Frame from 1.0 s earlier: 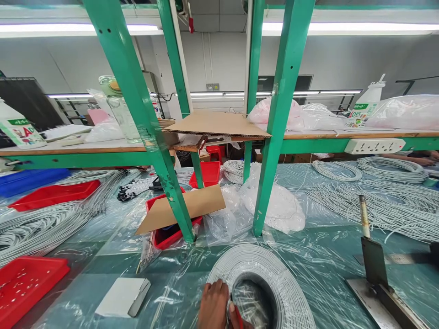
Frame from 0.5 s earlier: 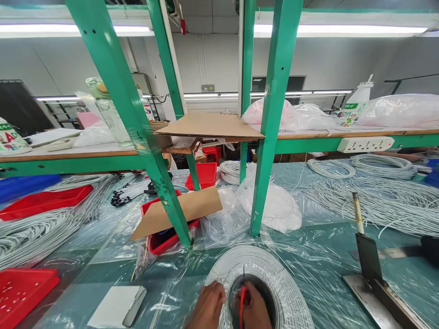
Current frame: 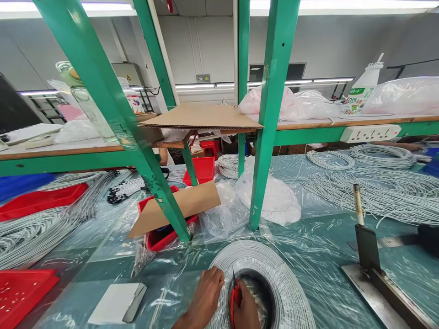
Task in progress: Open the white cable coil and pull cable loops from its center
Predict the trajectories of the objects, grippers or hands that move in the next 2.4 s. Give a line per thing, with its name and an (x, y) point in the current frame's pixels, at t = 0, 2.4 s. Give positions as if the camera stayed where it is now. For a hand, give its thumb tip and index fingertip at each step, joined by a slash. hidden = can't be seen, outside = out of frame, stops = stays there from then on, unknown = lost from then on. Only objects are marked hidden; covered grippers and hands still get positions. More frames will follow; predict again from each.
left hand: (222, 278)/(226, 286) (214, 305)/(214, 305)

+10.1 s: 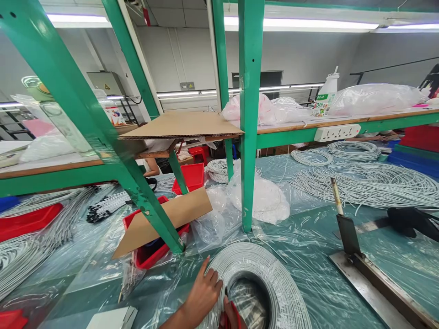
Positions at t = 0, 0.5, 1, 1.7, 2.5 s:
red-handled scissors: hidden hidden (228, 309) (242, 296) (230, 285)
left hand: (220, 281)/(216, 286) (213, 284)/(222, 287) (218, 280)/(222, 288) (215, 282)/(220, 291) (211, 284)/(222, 286)

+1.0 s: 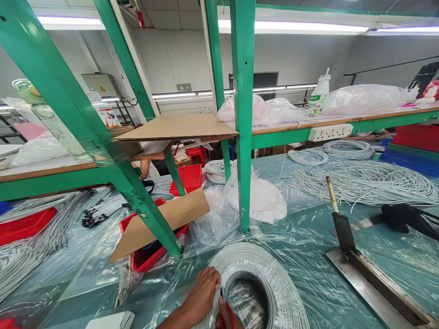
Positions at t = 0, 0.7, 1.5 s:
red-handled scissors: (226, 311) (240, 297) (228, 286)
right hand: (217, 293)/(216, 325) (241, 276)/(230, 301) (227, 286)/(227, 277)

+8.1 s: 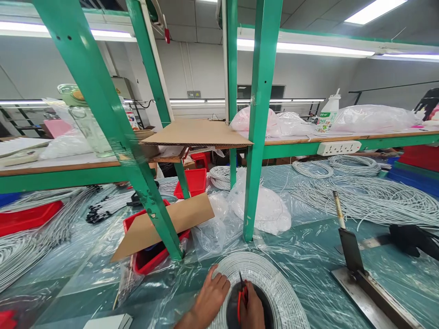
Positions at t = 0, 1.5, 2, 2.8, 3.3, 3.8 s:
red-handled scissors: (242, 293) hidden (256, 309) (254, 309) (259, 303) (258, 299)

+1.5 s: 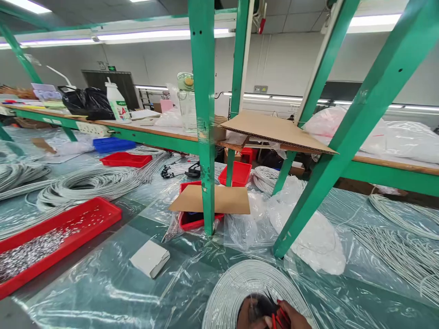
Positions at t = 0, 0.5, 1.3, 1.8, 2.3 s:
red-handled scissors: hidden (272, 320) (270, 318) (277, 317) (277, 312)

